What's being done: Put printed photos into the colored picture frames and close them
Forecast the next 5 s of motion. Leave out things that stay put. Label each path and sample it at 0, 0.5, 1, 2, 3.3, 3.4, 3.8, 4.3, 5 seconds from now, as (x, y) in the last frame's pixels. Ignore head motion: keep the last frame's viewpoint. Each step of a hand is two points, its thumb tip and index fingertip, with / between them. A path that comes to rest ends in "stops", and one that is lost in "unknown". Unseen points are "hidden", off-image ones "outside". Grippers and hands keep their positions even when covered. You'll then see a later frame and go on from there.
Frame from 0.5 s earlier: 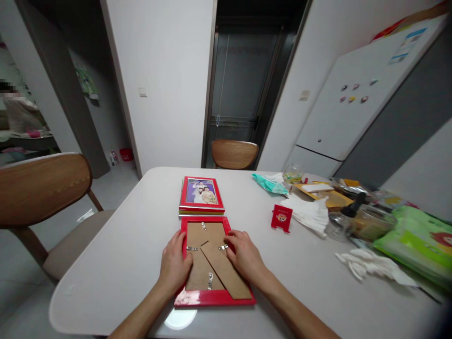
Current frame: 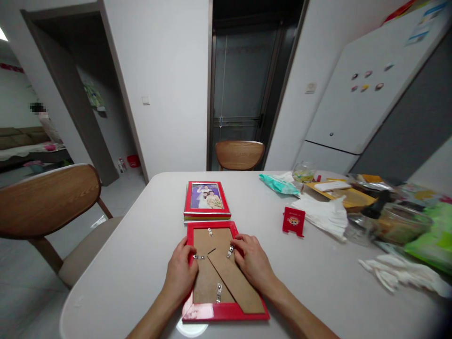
red picture frame: (218, 266) (216, 266) (215, 250) (214, 262) (222, 265) (222, 265) (222, 265) (222, 265) (232, 264)
brown backing board with stand: (216, 265) (214, 264) (209, 252) (212, 261) (188, 261) (193, 264) (149, 270) (145, 271) (145, 271)
photo of couple in red dress and dark suit: hidden hidden hidden hidden (225, 251) (225, 256) (218, 261) (219, 259) (230, 262)
beige printed paper insert: hidden hidden hidden hidden (208, 298) (219, 279) (219, 263) (219, 260) (230, 262)
left hand: (192, 258)/(198, 253) (191, 255)/(198, 254) (189, 252)/(194, 245) (189, 268)/(191, 250) (174, 259)/(175, 248) (175, 260)/(178, 251) (142, 263)/(142, 265) (180, 272)/(178, 248) (234, 313)/(226, 277)
right hand: (238, 248)/(230, 242) (218, 239)/(213, 234) (210, 234)/(207, 230) (218, 277)/(213, 259) (212, 257)/(212, 240) (216, 256)/(216, 237) (232, 251)/(228, 236) (227, 258)/(225, 245) (251, 251)/(248, 238)

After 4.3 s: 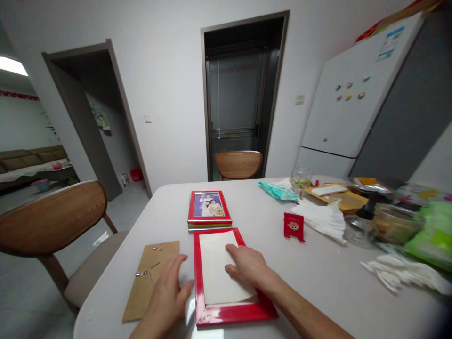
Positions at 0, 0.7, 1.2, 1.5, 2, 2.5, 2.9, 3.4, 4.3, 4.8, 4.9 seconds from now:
red picture frame: (226, 270) (235, 270) (236, 276) (237, 277) (236, 274) (237, 277) (238, 281) (233, 282) stops
photo of couple in red dress and dark suit: (224, 267) (234, 269) (230, 260) (238, 273) (221, 255) (204, 279) (213, 279) (222, 274) (234, 276) (229, 277) (229, 277)
beige printed paper insert: (224, 268) (234, 269) (224, 259) (210, 266) (217, 255) (177, 283) (188, 278) hidden hidden hidden hidden
left hand: (186, 280)/(184, 257) (240, 319)/(231, 284) (238, 264)/(225, 232) (209, 261)/(202, 244) (230, 266)/(221, 232) (189, 279)/(186, 263) (202, 277)/(199, 267) (211, 271)/(209, 260) (210, 278)/(198, 257) outside/(221, 288) outside/(222, 290)
right hand: (231, 265)/(229, 253) (254, 258)/(251, 246) (245, 246)/(238, 231) (250, 258)/(246, 240) (245, 260)/(241, 253) (257, 265)/(251, 253) (244, 262)/(241, 251) (232, 257)/(225, 241) (243, 259)/(236, 252) (237, 261)/(230, 255) (237, 262)/(232, 257)

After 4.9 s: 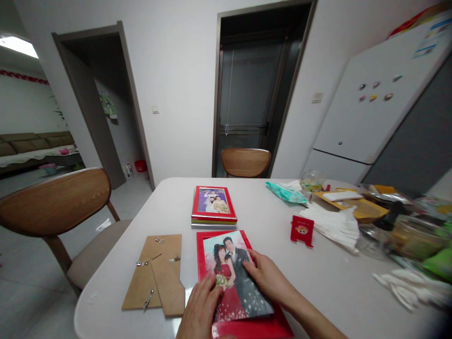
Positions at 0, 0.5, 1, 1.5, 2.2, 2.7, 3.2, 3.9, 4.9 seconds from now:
red picture frame: (234, 281) (234, 281) (236, 275) (238, 274) (234, 273) (229, 272) stops
brown backing board with stand: (156, 272) (156, 272) (156, 272) (156, 272) (156, 272) (156, 272) (156, 272) (156, 272) (215, 264)
photo of couple in red dress and dark suit: (233, 275) (234, 275) (235, 274) (236, 262) (194, 263) (232, 271) (234, 266) (227, 267) hidden
left hand: outside/(225, 288) outside/(228, 293) (225, 305)/(217, 267) (264, 308)/(238, 252) (178, 283)/(172, 255) (209, 295)/(196, 267) (219, 311)/(216, 278) (212, 322)/(216, 306) (201, 301)/(197, 272)
right hand: (242, 261)/(236, 255) (244, 265)/(244, 256) (253, 259)/(253, 246) (252, 254)/(240, 240) (253, 257)/(248, 247) (242, 254)/(232, 244) (245, 252)/(235, 237) (241, 255)/(243, 247) (237, 282)/(223, 266)

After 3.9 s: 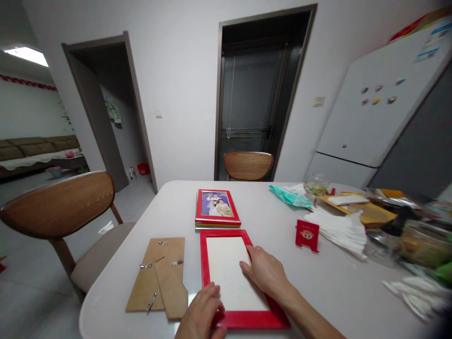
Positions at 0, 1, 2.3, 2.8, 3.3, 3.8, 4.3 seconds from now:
brown backing board with stand: (159, 274) (220, 268) (228, 266) stops
left hand: (217, 327)/(221, 310) (206, 305)/(202, 276) (225, 323)/(222, 310) (223, 323)/(220, 309) (223, 323)/(219, 309) stops
right hand: (246, 260)/(247, 251) (242, 286)/(229, 270) (240, 329)/(228, 304) (244, 323)/(233, 306) (249, 262)/(245, 267) stops

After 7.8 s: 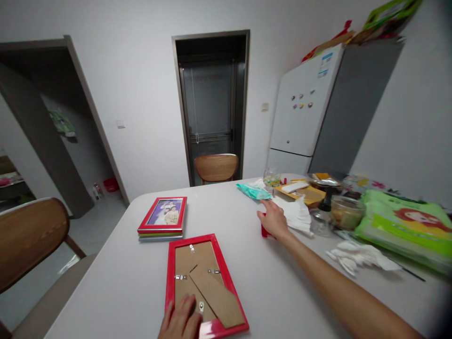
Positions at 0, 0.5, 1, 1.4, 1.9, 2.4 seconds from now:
red picture frame: hidden hidden (204, 261) (244, 211) (213, 253) (205, 289)
photo of couple in red dress and dark suit: hidden hidden (206, 256) (244, 209) (212, 251) (204, 287)
small red stand: (267, 229) (257, 225) (258, 229) stops
right hand: (259, 212)/(259, 203) (252, 228)/(248, 223) (230, 264)/(211, 267) (274, 212)/(267, 206) (235, 242)/(228, 242) (229, 263)/(230, 260)

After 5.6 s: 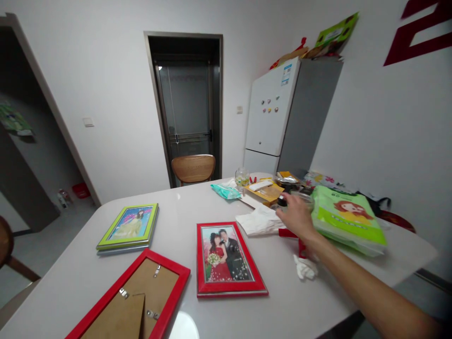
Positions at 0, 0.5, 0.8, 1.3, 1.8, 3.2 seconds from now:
red picture frame: hidden hidden hidden (132, 320) (145, 315) (144, 304)
large white tissue: (259, 221) (268, 219) (269, 225) stops
right hand: (277, 210)/(278, 197) (274, 222)/(270, 223) (236, 262)/(234, 248) outside/(157, 320) (172, 304)/(165, 298) (133, 333)/(127, 338)

